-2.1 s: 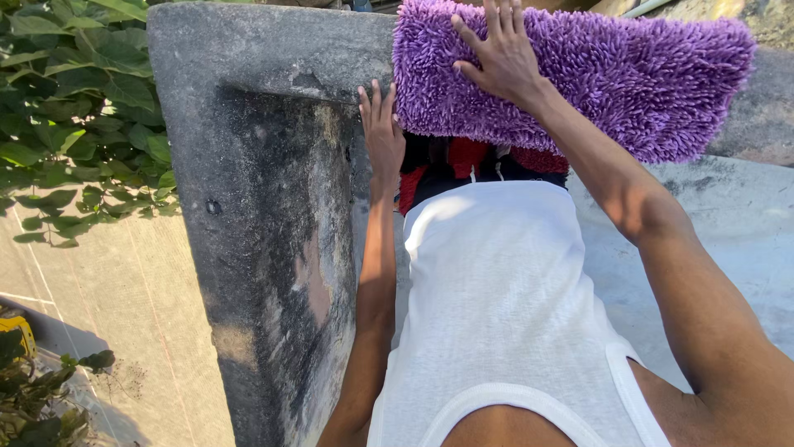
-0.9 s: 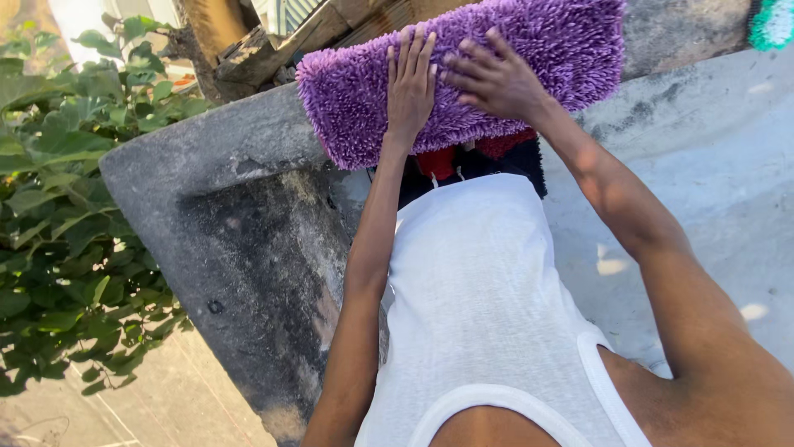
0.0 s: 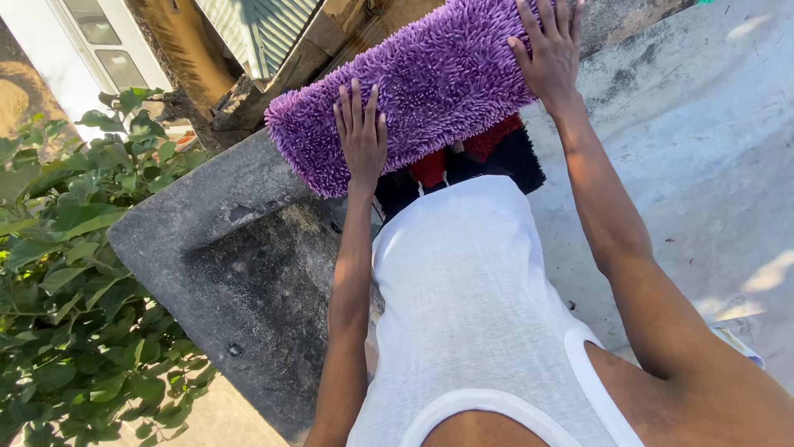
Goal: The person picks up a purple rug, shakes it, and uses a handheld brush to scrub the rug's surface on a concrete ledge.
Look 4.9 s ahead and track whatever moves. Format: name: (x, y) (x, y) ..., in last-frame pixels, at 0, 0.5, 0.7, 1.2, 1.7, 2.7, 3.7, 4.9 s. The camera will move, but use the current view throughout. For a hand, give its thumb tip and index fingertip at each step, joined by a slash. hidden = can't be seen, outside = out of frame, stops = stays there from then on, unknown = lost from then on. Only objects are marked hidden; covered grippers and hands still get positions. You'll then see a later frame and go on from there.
purple shaggy rug: (419, 89) (419, 89) (422, 92) (430, 112) (447, 176) (342, 297) (415, 97) (415, 97)
left hand: (382, 114)/(374, 87) (319, 190)/(287, 190) (334, 176)/(307, 196) (328, 195)/(314, 186) (431, 280)/(409, 249) outside/(254, 429) (330, 109)/(306, 93) (335, 119)/(319, 97)
right hand: (512, 40)/(520, 0) (561, 82)/(569, 75) (541, 98)/(513, 93) (547, 107)/(527, 93) (461, 197)/(434, 160) (460, 202)/(439, 192) unknown

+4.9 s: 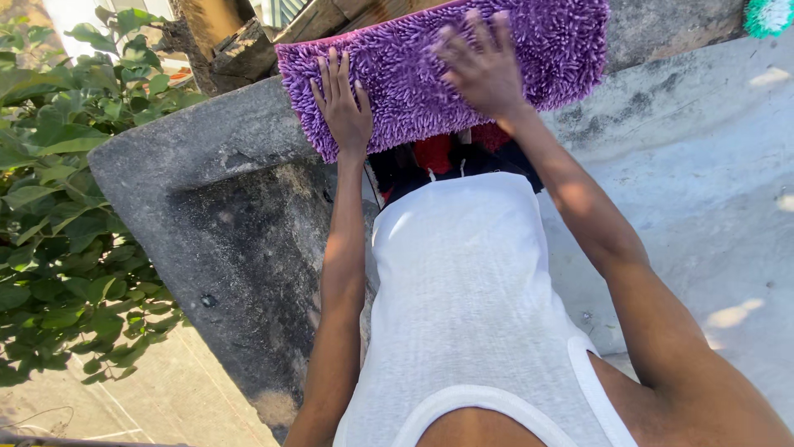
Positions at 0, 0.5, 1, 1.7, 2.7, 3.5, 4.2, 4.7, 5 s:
left hand: (357, 80)/(345, 52) (504, 105)/(502, 56) (484, 117)/(468, 71) (442, 121)/(412, 88) (347, 89)/(313, 65) (349, 94)/(324, 64) (358, 79)/(335, 57) (349, 98)/(320, 74) (417, 92)/(404, 56)
right hand: (453, 71)/(454, 33) (532, 18)/outside (529, 24)/outside (527, 25)/outside (527, 26)/outside (380, 113)/(378, 73) (421, 50)/(440, 7) (516, 35)/outside (451, 55)/(452, 22)

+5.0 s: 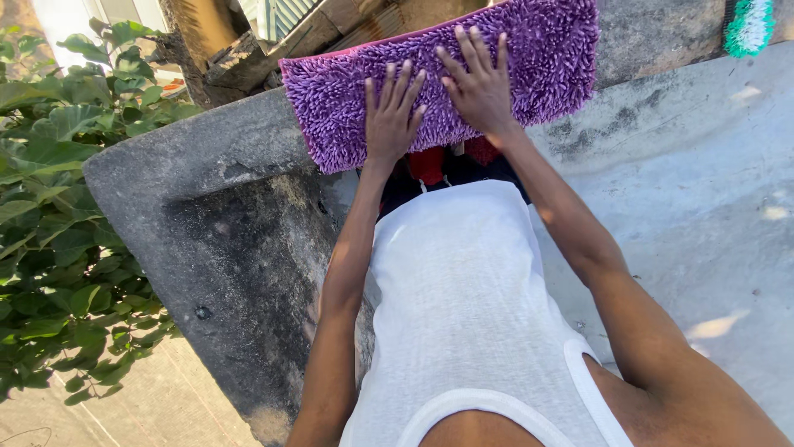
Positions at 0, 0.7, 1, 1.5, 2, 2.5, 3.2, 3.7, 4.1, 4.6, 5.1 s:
left hand: (418, 102)/(406, 68) (366, 100)/(345, 73) (432, 101)/(424, 67) (335, 125)/(311, 122) (275, 86)/(268, 78) (317, 97)/(317, 105) (307, 94)/(281, 82) (397, 100)/(380, 71) (370, 91)/(346, 64) (333, 130)/(293, 123) (314, 134)/(308, 131)
right hand: (452, 67)/(452, 36) (515, 40)/(534, 6) (469, 73)/(467, 44) (549, 67)/(586, 50) unknown

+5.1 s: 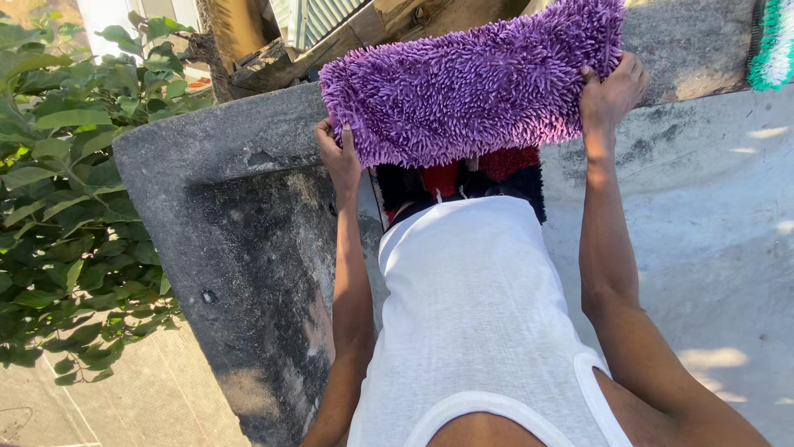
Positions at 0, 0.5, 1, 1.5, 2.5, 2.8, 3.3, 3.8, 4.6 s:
purple shaggy rug: (474, 89) (471, 101) (459, 168) (565, 247) outside (764, 360) outside (615, 292) outside
left hand: (345, 124)/(338, 121) (401, 182)/(389, 171) (496, 269)/(458, 194) (562, 310)/(580, 273) outside (792, 310)/outside outside (619, 258)/(619, 260) outside
right hand: (587, 60)/(617, 56) (554, 99)/(564, 98) (512, 204)/(535, 162) (656, 276)/(699, 269) outside (753, 411)/(766, 403) outside (623, 333)/(617, 323) outside

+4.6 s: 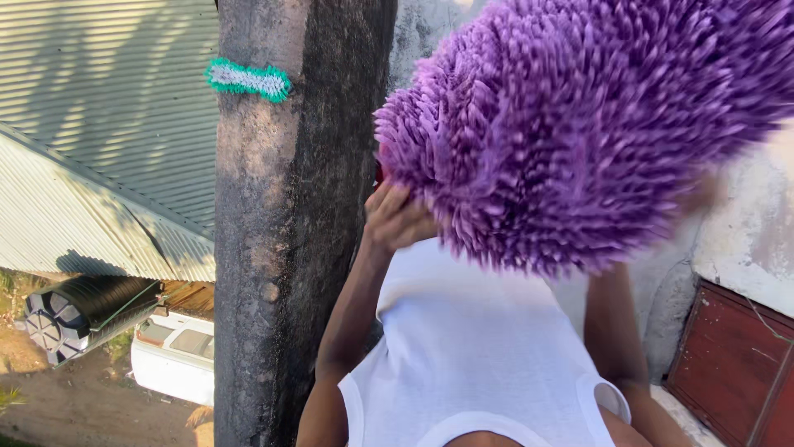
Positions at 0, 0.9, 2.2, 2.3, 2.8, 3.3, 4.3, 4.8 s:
purple shaggy rug: (571, 130) (484, 128) (366, 253) (351, 271) (365, 409) outside outside (518, 319)
left hand: (431, 193)/(440, 183) (409, 153)/(399, 140) (367, 264)/(337, 249) (357, 288)/(326, 277) (379, 437)/(363, 430) outside outside (447, 356)/(448, 341)
right hand: (593, 168)/(583, 155) (594, 119)/(575, 105) (368, 241)/(358, 223) (359, 259)/(348, 245) (356, 382)/(345, 381) outside (358, 419)/(347, 403) (610, 285)/(597, 269)

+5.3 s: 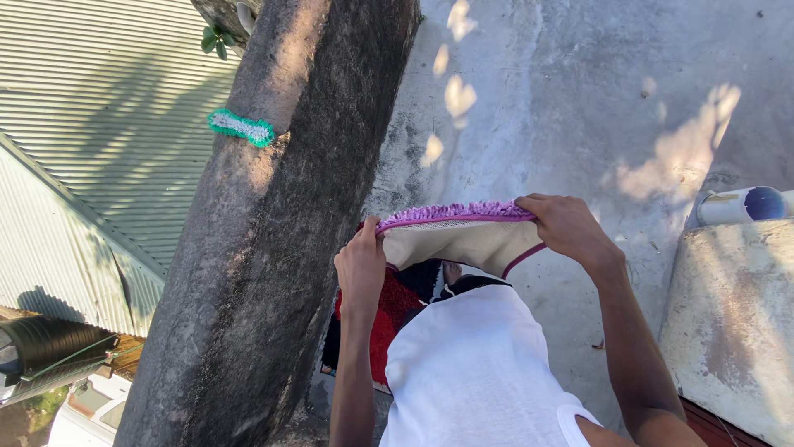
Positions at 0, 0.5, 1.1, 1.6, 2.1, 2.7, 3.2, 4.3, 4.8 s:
purple shaggy rug: (457, 231) (495, 191) (449, 243) (464, 224) (460, 194) (460, 220) (450, 172) (369, 220) (249, 282)
left hand: (380, 233)/(378, 224) (423, 168)/(409, 172) (411, 273)/(414, 267) (405, 205)/(402, 200) (401, 248)/(410, 240) (417, 218)/(413, 215) (435, 182)/(434, 182) (350, 267)/(343, 246) (225, 372)/(216, 368)
right hand: (539, 217)/(518, 204) (570, 174)/(543, 159) (498, 285)/(494, 280) (545, 214)/(525, 208) (496, 268)/(490, 262) (515, 213)/(509, 200) (456, 196)/(471, 182) (363, 190)/(371, 193) (296, 196)/(303, 197)

